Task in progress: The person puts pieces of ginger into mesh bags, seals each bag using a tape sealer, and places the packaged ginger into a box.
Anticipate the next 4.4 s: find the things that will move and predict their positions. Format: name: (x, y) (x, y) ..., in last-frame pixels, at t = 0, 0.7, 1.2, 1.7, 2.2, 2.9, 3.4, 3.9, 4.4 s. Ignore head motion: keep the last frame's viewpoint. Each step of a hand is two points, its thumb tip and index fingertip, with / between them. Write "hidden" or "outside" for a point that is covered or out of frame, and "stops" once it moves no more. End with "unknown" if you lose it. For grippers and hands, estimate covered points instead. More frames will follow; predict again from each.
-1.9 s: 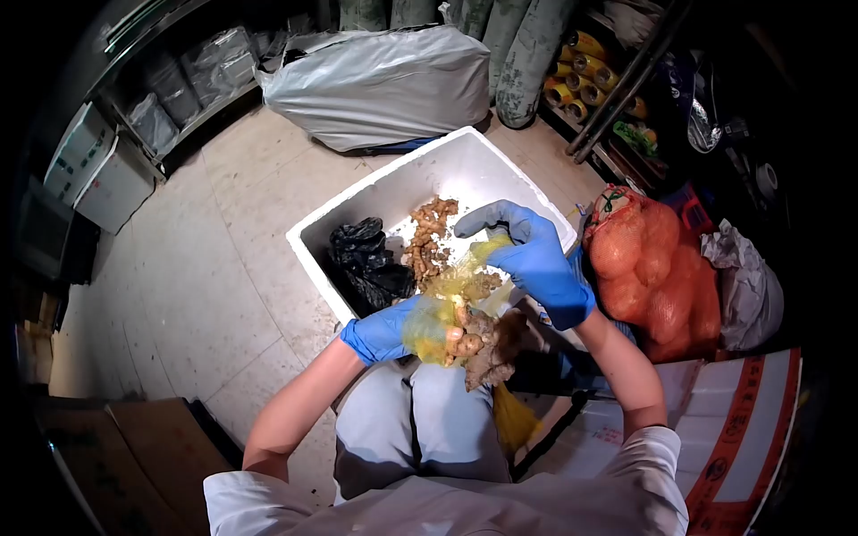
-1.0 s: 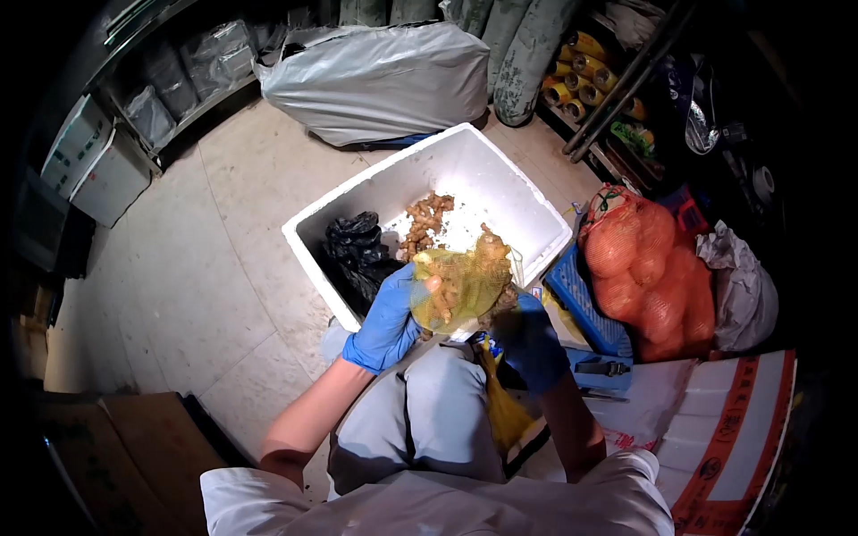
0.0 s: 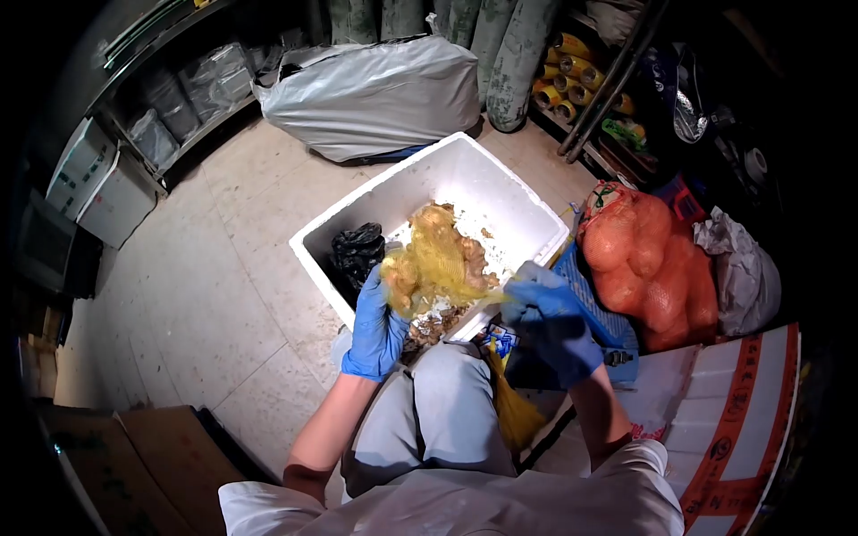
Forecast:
yellow mesh bag with ginger: (437, 264) (526, 251) (557, 272) (506, 287) (524, 296) (548, 314) (567, 231) (624, 247) (622, 220)
left hand: (390, 277)/(398, 256) (464, 291)/(473, 275) (535, 258)/(532, 243) (447, 280)/(454, 263) (448, 247)/(474, 246) (446, 228)/(435, 242) (456, 24)/(477, 34) (677, 156)/(665, 140) (686, 97)/(694, 106)
right hand: (510, 290)/(522, 298) (590, 200)/(598, 205) (604, 222)/(602, 213) (561, 268)/(569, 260) (597, 280)/(579, 266) (588, 280)/(588, 262) (620, 127)/(619, 107) (749, 148)/(740, 114) (648, 143)/(617, 138)

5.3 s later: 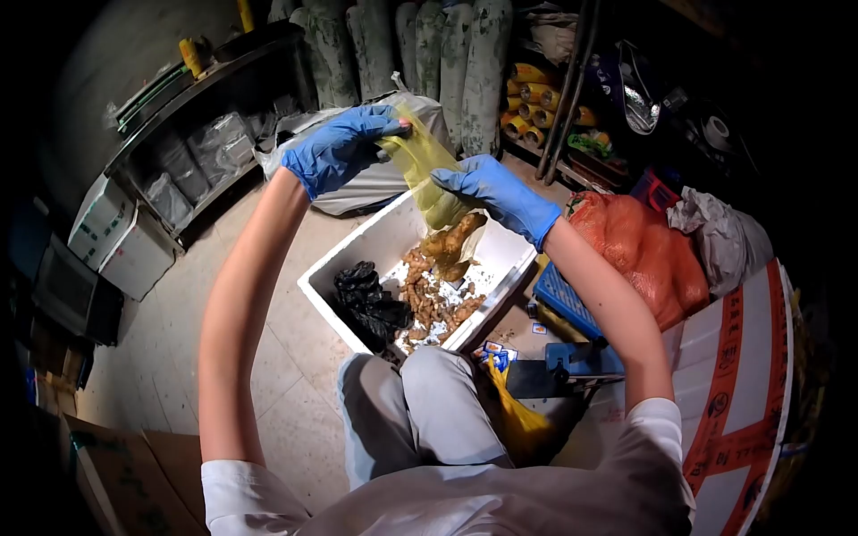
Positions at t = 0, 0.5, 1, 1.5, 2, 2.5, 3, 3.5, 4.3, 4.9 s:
yellow mesh bag with ginger: (445, 214) (421, 230) (407, 239) (432, 255) (408, 292) (394, 299) (396, 300) (397, 304) (393, 298) (395, 311)
left hand: (401, 119)/(407, 124) (414, 146)/(410, 155) (388, 151)/(382, 160) (406, 182)/(409, 199) (406, 268)/(401, 269) (387, 301)/(385, 299) (389, 308)/(388, 305) (383, 310)/(385, 306) (352, 302)/(356, 302) (363, 305)/(368, 301)
right hand: (438, 173)/(438, 192) (433, 180)/(426, 176) (401, 172)/(395, 169) (417, 196)/(411, 197) (407, 266)/(411, 273) (422, 288)/(419, 286) (398, 308)/(399, 311) (406, 302)/(405, 303) (427, 298)/(422, 298) (433, 298)/(425, 298)

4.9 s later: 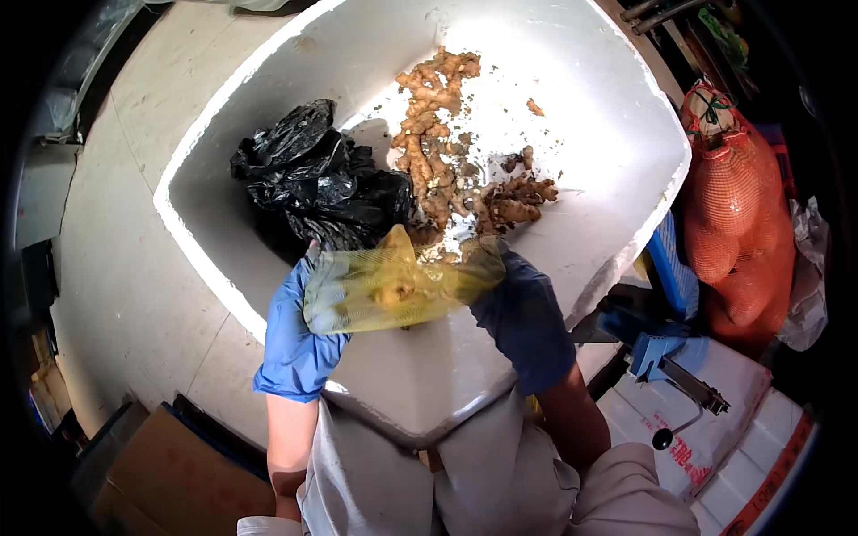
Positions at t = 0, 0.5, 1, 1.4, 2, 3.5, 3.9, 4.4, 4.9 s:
yellow mesh bag with ginger: (395, 284) (430, 298) (434, 272) (363, 289) (332, 263) hidden hidden hidden outside
large knobby ginger piece: (424, 151) (424, 151) (424, 151) (417, 144) (401, 102) hidden hidden hidden hidden
left hand: (302, 255)/(316, 239) (380, 268)/(393, 272) (394, 295)/(428, 279) (339, 284)/(359, 258) (313, 276)/(312, 228) unknown
right hand: (507, 248)/(484, 247) (458, 279)/(463, 260) (455, 225)/(430, 215) (432, 155)/(419, 145) (410, 103)/(392, 129) unknown

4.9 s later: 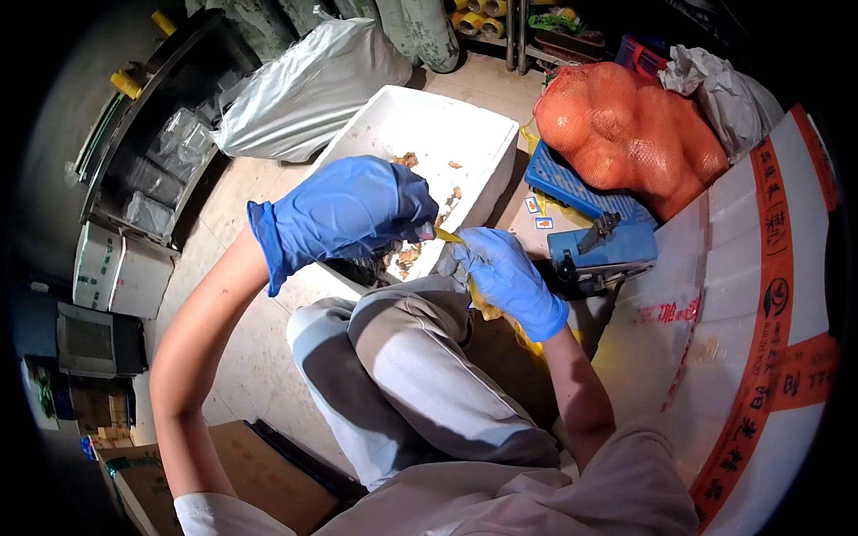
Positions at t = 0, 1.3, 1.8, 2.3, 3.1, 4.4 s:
yellow mesh bag with ginger: (483, 292) (553, 259) (551, 263) (549, 267) (542, 360) hidden
blue bag sealer with lever: (598, 249) (611, 252) (605, 273) (610, 245) (596, 245) (596, 245)
left hand: (425, 234)/(419, 219) (568, 245)/(561, 242) (566, 245)/(568, 241) (559, 251)/(564, 249) (578, 236)/(592, 237) unknown
right hand: (463, 260)/(455, 240) (553, 280)/(551, 281) (469, 296)/(473, 293) (581, 271)/(573, 253) (538, 320)/(538, 305) (762, 362)/(754, 339)

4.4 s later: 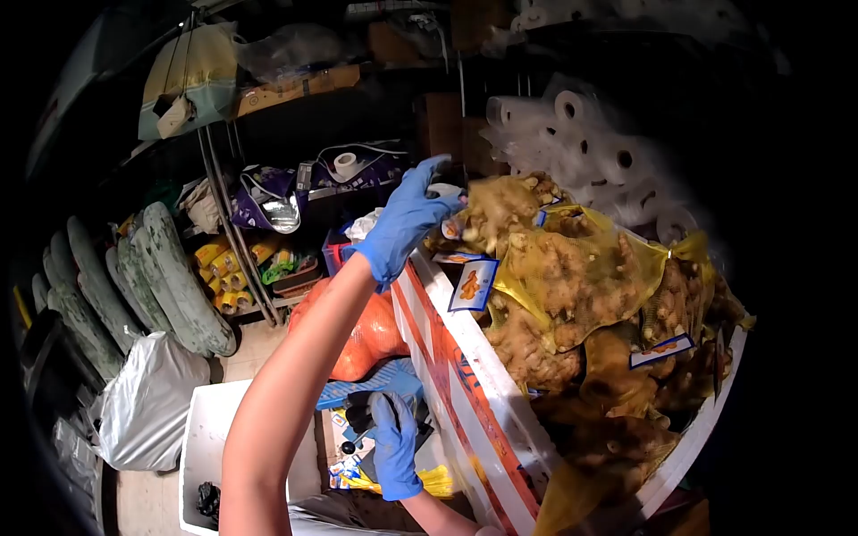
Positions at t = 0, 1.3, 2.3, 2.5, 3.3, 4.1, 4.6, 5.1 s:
empty yellow mesh bag: hidden hidden hidden hidden hidden (286, 459) (270, 457) (257, 440)
left hand: (467, 200)/(452, 158) (265, 433)/(270, 435) (263, 432)/(268, 441) (268, 432)/(273, 438) (266, 434)/(269, 434) (262, 437)/(276, 443) (232, 428)/(242, 424) (250, 438)/(251, 438)
right hand: (380, 404)/(371, 400) (344, 480)/(350, 476) (351, 482)/(354, 479) (342, 484)/(341, 480) (363, 455)/(364, 456) (290, 444)/(289, 446) (333, 502)/(329, 496) (274, 445)/(258, 436)

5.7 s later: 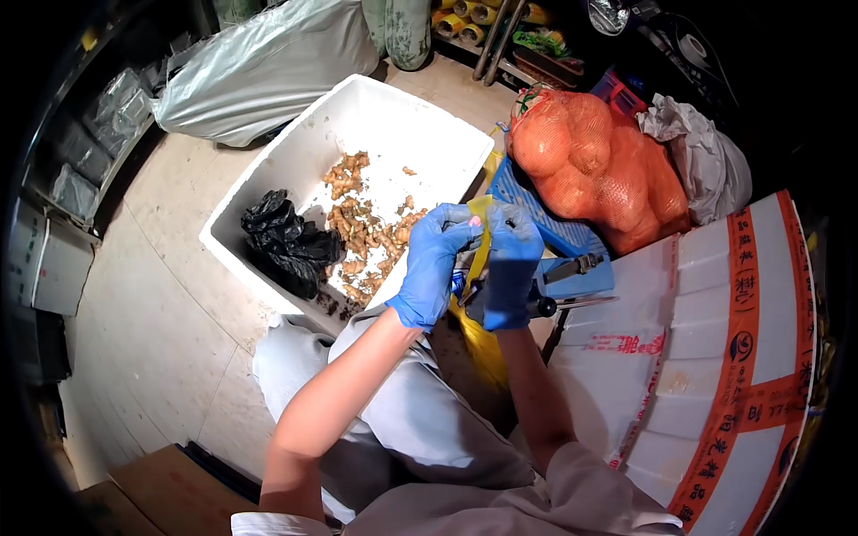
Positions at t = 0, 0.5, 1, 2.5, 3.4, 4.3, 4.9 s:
empty yellow mesh bag: (480, 241) (460, 229) (491, 210) (459, 238) (459, 222) (445, 229) (458, 235)
left hand: (478, 222)/(477, 223) (461, 211)/(458, 206) (469, 212)/(478, 214) (436, 192)/(437, 194) (438, 218)/(429, 201) (417, 198)/(430, 194) (461, 222)/(465, 216)
right hand: (498, 217)/(486, 217) (471, 205)/(462, 204) (514, 165)/(500, 166) (495, 243)/(487, 234) (483, 225)/(468, 209) (464, 222)/(460, 213) (489, 211)/(465, 199)

